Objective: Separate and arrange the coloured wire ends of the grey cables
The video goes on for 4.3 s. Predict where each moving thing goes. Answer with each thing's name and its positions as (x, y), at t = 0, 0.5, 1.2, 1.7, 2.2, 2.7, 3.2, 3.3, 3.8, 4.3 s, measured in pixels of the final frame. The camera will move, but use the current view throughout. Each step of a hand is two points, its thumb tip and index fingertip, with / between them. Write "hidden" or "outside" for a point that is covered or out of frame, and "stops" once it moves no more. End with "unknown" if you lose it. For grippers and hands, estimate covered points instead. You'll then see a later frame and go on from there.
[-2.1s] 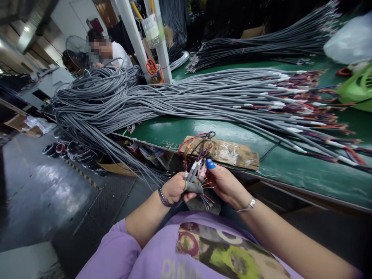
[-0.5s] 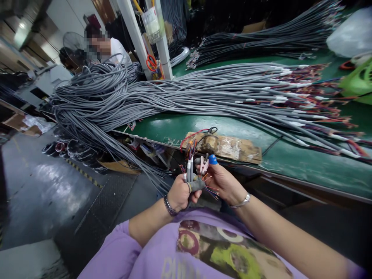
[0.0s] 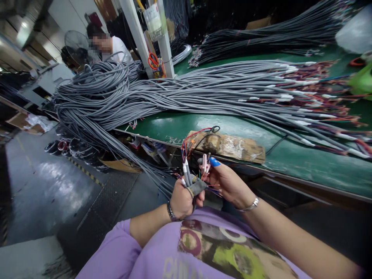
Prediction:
left hand: (205, 181)/(201, 191) (208, 179)/(204, 188) (202, 179)/(200, 188) (206, 177)/(203, 189) (196, 177)/(195, 185) (198, 175)/(195, 180) (197, 176)/(196, 180) (197, 176)/(197, 180) (199, 178)/(198, 183) (201, 178)/(199, 184)

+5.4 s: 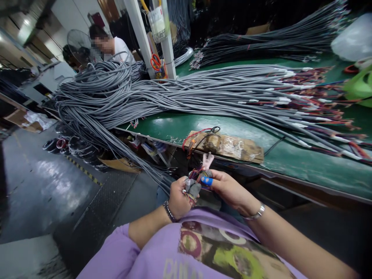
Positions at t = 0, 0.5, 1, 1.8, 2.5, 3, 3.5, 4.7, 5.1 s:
bunch of grey cables with coloured wire ends: (189, 184) (181, 177) (190, 183) (181, 177) (186, 180) (179, 177) (184, 178) (188, 173) (186, 174)
left hand: (202, 187)/(197, 191) (196, 177)/(193, 184) (206, 191)/(199, 195) (194, 179)/(194, 188) (201, 184)/(198, 194) (193, 179)/(193, 188) (199, 182)/(198, 194) (205, 177)/(203, 184) (204, 179)/(202, 187)
right hand: (202, 181)/(202, 182) (211, 178)/(205, 181) (195, 181)/(199, 187) (201, 175)/(200, 180) (195, 179)/(198, 184) (202, 175)/(206, 181) (196, 179)/(196, 183) (212, 152)/(201, 157) (215, 152)/(201, 159)

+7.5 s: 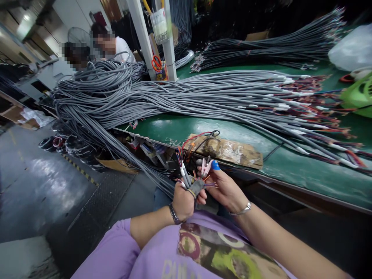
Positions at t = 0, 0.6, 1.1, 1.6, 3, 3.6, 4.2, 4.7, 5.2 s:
bunch of grey cables with coloured wire ends: (185, 177) (186, 177) (182, 179) (184, 178) (186, 180) (195, 186) (188, 183) (180, 179) (182, 177)
left hand: (202, 179)/(203, 190) (202, 178)/(203, 190) (199, 182)/(199, 191) (199, 177)/(198, 184) (202, 180)/(198, 185) (211, 197)/(203, 204) (204, 187)/(201, 196) (193, 180)/(195, 192) (199, 179)/(201, 190)
right hand: (211, 161)/(193, 169) (210, 160)/(192, 165) (215, 160)/(201, 167) (214, 159)/(198, 165) (216, 157)/(204, 165) (200, 188)/(201, 192) (196, 183)/(200, 188) (199, 183)/(205, 188) (215, 162)/(206, 171)

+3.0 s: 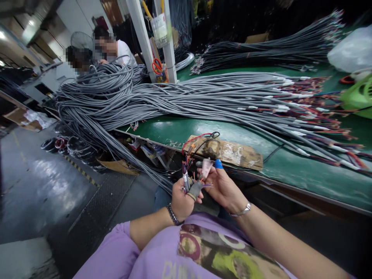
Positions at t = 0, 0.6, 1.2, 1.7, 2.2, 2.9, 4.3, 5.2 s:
bunch of grey cables with coloured wire ends: (186, 181) (196, 188) (188, 184) (180, 180) (182, 178) (189, 178) (187, 182) (195, 186)
left hand: (202, 181)/(199, 187) (212, 199)/(204, 205) (204, 189)/(201, 198) (194, 182)/(196, 194) (199, 180)/(201, 191) (205, 180)/(206, 193) (203, 181)/(200, 187) (209, 195)/(203, 197)
right hand: (216, 158)/(204, 167) (200, 189)/(201, 194) (196, 184)/(201, 189) (199, 184)/(206, 189) (215, 164)/(207, 172) (211, 162)/(203, 168) (211, 160)/(201, 164) (200, 183)/(201, 187)

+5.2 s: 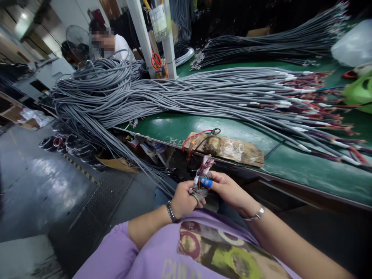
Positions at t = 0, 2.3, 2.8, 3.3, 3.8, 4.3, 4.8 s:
bunch of grey cables with coloured wire ends: (196, 184) (191, 177) (182, 180) (190, 175) (191, 176) (176, 173) (187, 185)
left hand: (209, 192)/(204, 194) (208, 178)/(204, 187) (200, 178)/(197, 187) (202, 174)/(198, 174) (205, 179)/(198, 181) (189, 173)/(194, 181) (201, 194)/(200, 204)
right hand: (201, 180)/(202, 185) (214, 156)/(200, 161) (217, 155)/(206, 164) (211, 159)/(203, 162) (212, 159)/(203, 161) (216, 163)/(208, 170) (195, 188)/(194, 188)

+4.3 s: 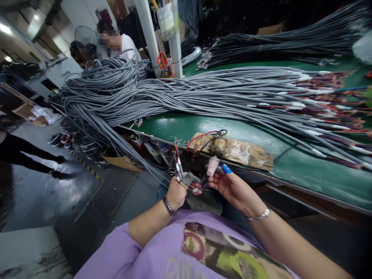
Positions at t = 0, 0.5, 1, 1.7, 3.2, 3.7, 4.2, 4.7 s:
bunch of grey cables with coloured wire ends: (180, 174) (191, 186) (165, 183) (185, 188) (180, 182) (181, 183) (183, 182) (184, 183)
left hand: (193, 174)/(198, 182) (205, 196)/(204, 206) (180, 183)/(188, 185) (200, 192)/(204, 194) (200, 188)/(194, 195) (200, 186)/(196, 195) stops
right hand: (222, 165)/(213, 172) (199, 189)/(198, 189) (198, 195)/(200, 199) (192, 208)/(198, 213) (204, 182)/(204, 188) (200, 187)/(202, 191) (200, 186)/(202, 189) (201, 184)/(203, 188)

